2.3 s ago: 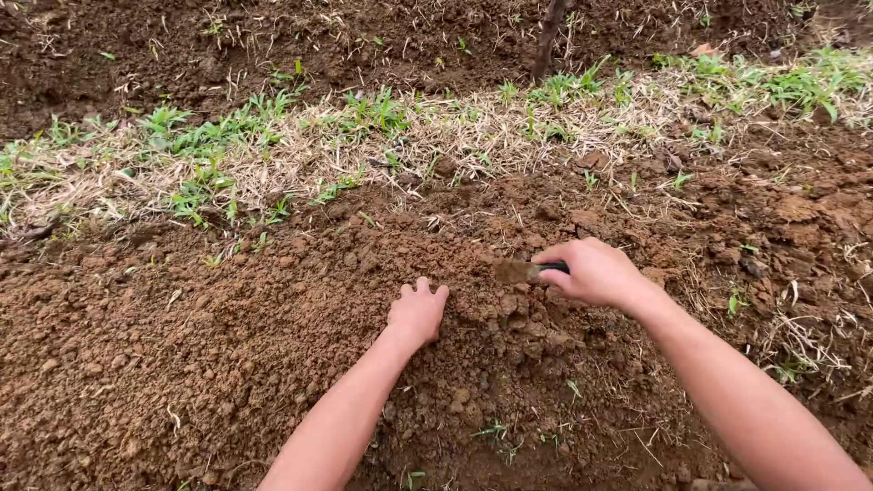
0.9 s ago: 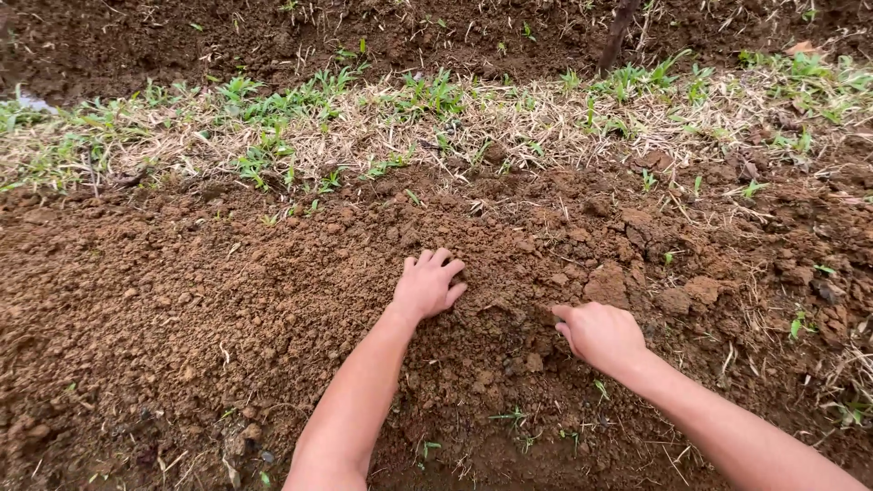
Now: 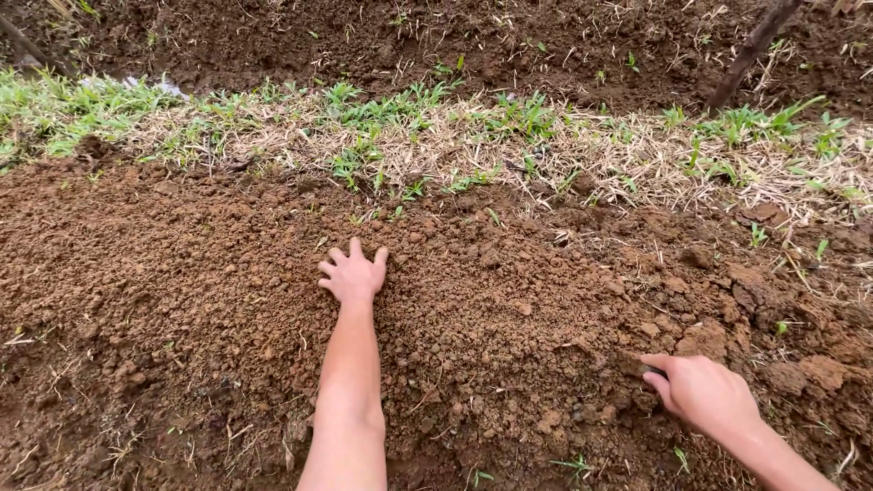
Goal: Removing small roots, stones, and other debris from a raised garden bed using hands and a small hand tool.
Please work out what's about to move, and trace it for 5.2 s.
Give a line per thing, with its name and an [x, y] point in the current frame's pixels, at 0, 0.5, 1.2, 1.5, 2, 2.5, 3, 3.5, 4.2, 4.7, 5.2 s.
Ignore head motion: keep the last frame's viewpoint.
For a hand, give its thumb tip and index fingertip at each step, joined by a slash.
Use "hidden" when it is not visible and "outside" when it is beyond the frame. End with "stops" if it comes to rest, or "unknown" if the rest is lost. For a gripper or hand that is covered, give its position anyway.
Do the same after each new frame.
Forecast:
small black-handled trowel: [641, 366] [642, 370] [643, 371] [644, 371] [642, 372] [641, 374] [641, 376] [641, 375] [642, 378] [708, 351] [714, 350]
left hand: [384, 245]/[355, 241] [540, 271]/[526, 254] [469, 293]/[500, 271] [497, 305]/[516, 282] [502, 321]/[496, 302] [483, 314]/[486, 316] [503, 307]/[483, 310] [482, 306]/[488, 306] [461, 303]/[469, 302] [505, 306]/[490, 304] [574, 327]/[564, 318]
right hand: [647, 373]/[647, 356] [648, 377]/[647, 359] [648, 378]/[647, 360] [647, 375]/[647, 357] [645, 378]/[645, 359] [646, 381]/[644, 360] [647, 382]/[645, 362] [647, 385]/[644, 363] [647, 383]/[643, 364] [732, 368]/[723, 356] [708, 370]/[706, 366]

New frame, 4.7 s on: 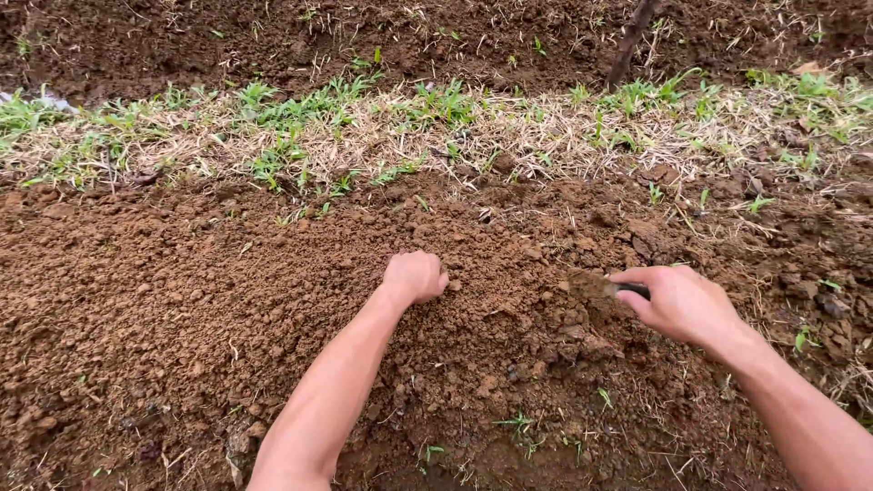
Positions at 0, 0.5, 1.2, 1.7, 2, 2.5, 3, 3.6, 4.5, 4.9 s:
small black-handled trowel: [608, 288] [622, 291] [612, 273] [626, 280] [641, 267] [593, 293] [612, 251] [574, 277] [586, 295] [596, 298]
left hand: [440, 281]/[428, 283] [503, 291]/[496, 285] [512, 325]/[509, 277] [513, 329]/[510, 279] [511, 329]/[509, 279] [513, 330]/[511, 278] [512, 329]/[514, 273] [513, 328]/[511, 276] [517, 331]/[513, 280] [608, 372]/[590, 315]
right hand: [627, 299]/[622, 291] [619, 309]/[618, 306] [628, 281]/[629, 277] [622, 289]/[623, 283] [653, 278]/[654, 275] [590, 306]/[587, 304] [624, 240]/[626, 239] [592, 225]/[581, 272] [578, 253]/[588, 293] [608, 250]/[611, 289]

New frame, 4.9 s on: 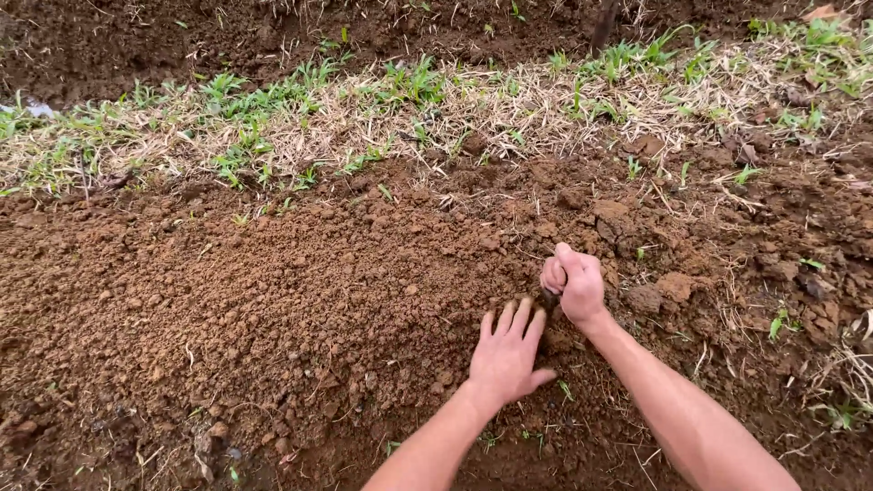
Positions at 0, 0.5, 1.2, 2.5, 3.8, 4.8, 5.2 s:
small black-handled trowel: [550, 296] [565, 311] [578, 317] [552, 343] [529, 341] [554, 346] [588, 339]
left hand: [557, 376]/[544, 314] [562, 353]/[548, 317] [556, 359]/[534, 328] [521, 353]/[514, 331] [507, 364]/[498, 339] [541, 387]/[505, 348] [548, 376]/[525, 348]
right hand: [562, 244]/[565, 286] [584, 263]/[584, 303] [595, 332]/[584, 311] [560, 349]/[557, 338] [536, 350]/[538, 335] [554, 359]/[559, 353] [589, 345]/[592, 328]

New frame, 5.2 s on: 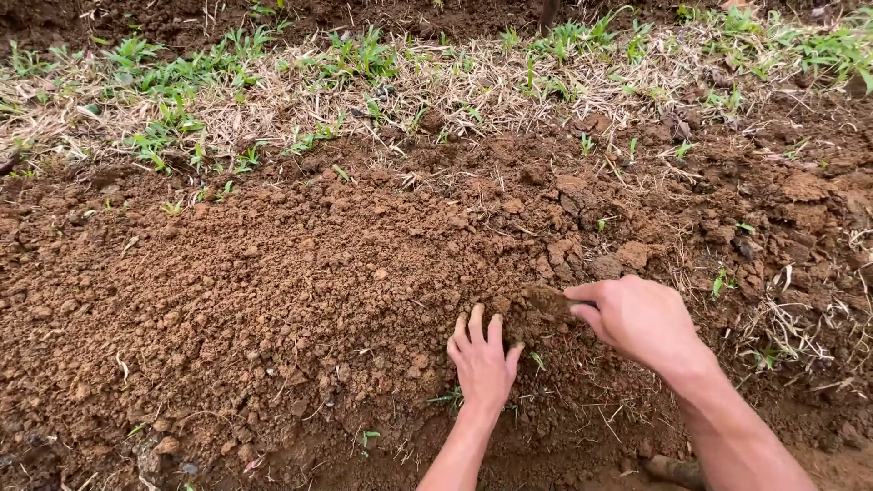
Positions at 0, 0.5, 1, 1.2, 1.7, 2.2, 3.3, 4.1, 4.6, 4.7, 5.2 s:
small black-handled trowel: [565, 301] [549, 314] [549, 316] [560, 316] [529, 295] [557, 289] [527, 289] [485, 298] [507, 305] [513, 305] [502, 289]
left hand: [521, 343]/[498, 318] [537, 355]/[495, 312] [523, 335]/[506, 323] [510, 325]/[500, 324] [511, 331]/[500, 325] [510, 344]/[501, 337] [455, 318]/[443, 283] [459, 316]/[449, 285] [457, 317]/[450, 284] [456, 316]/[449, 284] [453, 317]/[439, 274]
right hand: [567, 307]/[567, 291] [551, 321]/[554, 308] [552, 316]/[556, 315] [570, 325]/[571, 320] [528, 302]/[529, 295] [562, 299]/[561, 286] [545, 305]/[538, 289] [489, 310]/[481, 299] [516, 317]/[507, 303] [525, 322]/[514, 308] [520, 301]/[507, 289]

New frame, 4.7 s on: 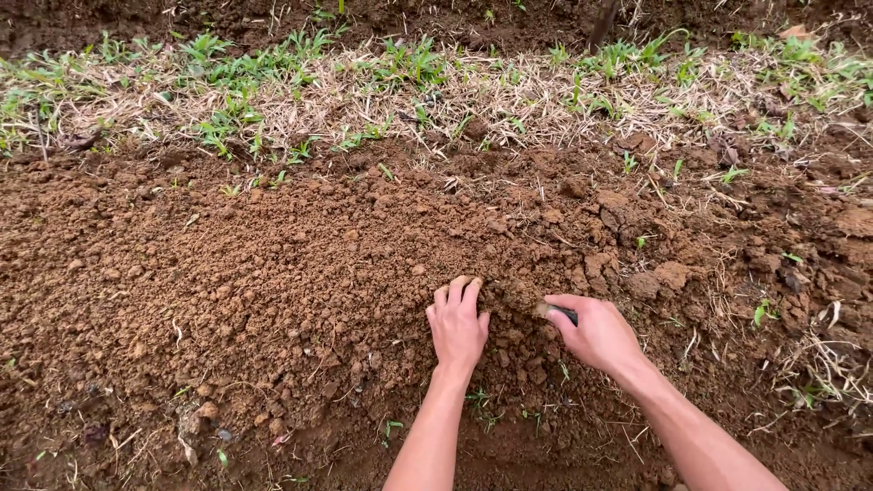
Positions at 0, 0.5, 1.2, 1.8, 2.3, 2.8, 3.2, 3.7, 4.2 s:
small black-handled trowel: [543, 308] [533, 293] [493, 272] [542, 293] [544, 294] [545, 292] [544, 287] [539, 282] [550, 295]
left hand: [483, 316]/[479, 285] [480, 317]/[471, 273] [486, 319]/[471, 275] [517, 305]/[531, 266] [520, 303]/[521, 277] [521, 301]/[520, 283] [512, 296]/[506, 288] [515, 274]/[508, 247] [518, 283]/[515, 256]
right hand: [554, 325]/[544, 312] [550, 306]/[538, 294] [497, 282]/[495, 275] [553, 307]/[549, 294] [557, 313]/[552, 301] [557, 310]/[553, 297] [557, 298]/[550, 288] [553, 294]/[548, 284] [564, 296]/[552, 292]

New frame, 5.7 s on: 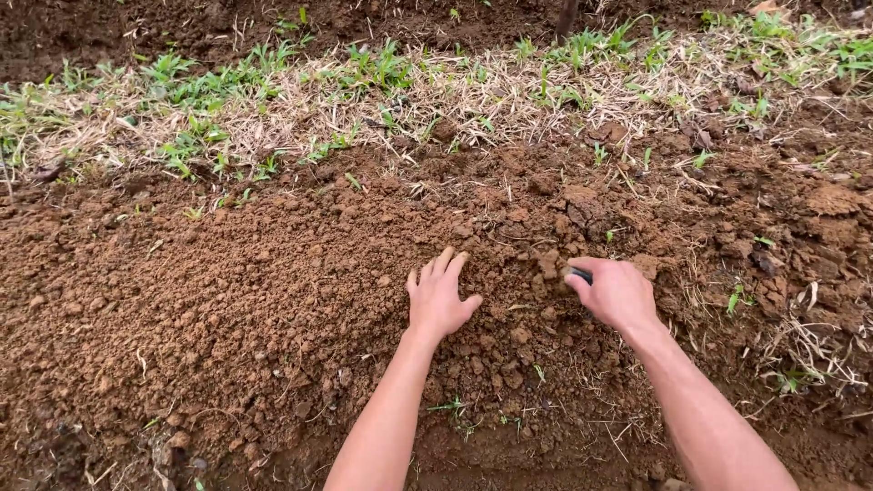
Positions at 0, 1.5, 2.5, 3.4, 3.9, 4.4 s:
small black-handled trowel: [567, 271] [524, 247] [502, 229] [528, 202] [480, 234] [542, 192]
left hand: [480, 297]/[466, 255] [469, 277]/[471, 241] [438, 298]/[446, 268] stops
right hand: [570, 286]/[567, 274] [533, 255]/[529, 243] [507, 242]/[508, 231] [536, 214]/[535, 205] [476, 245]/[475, 239] [552, 194]/[551, 188]

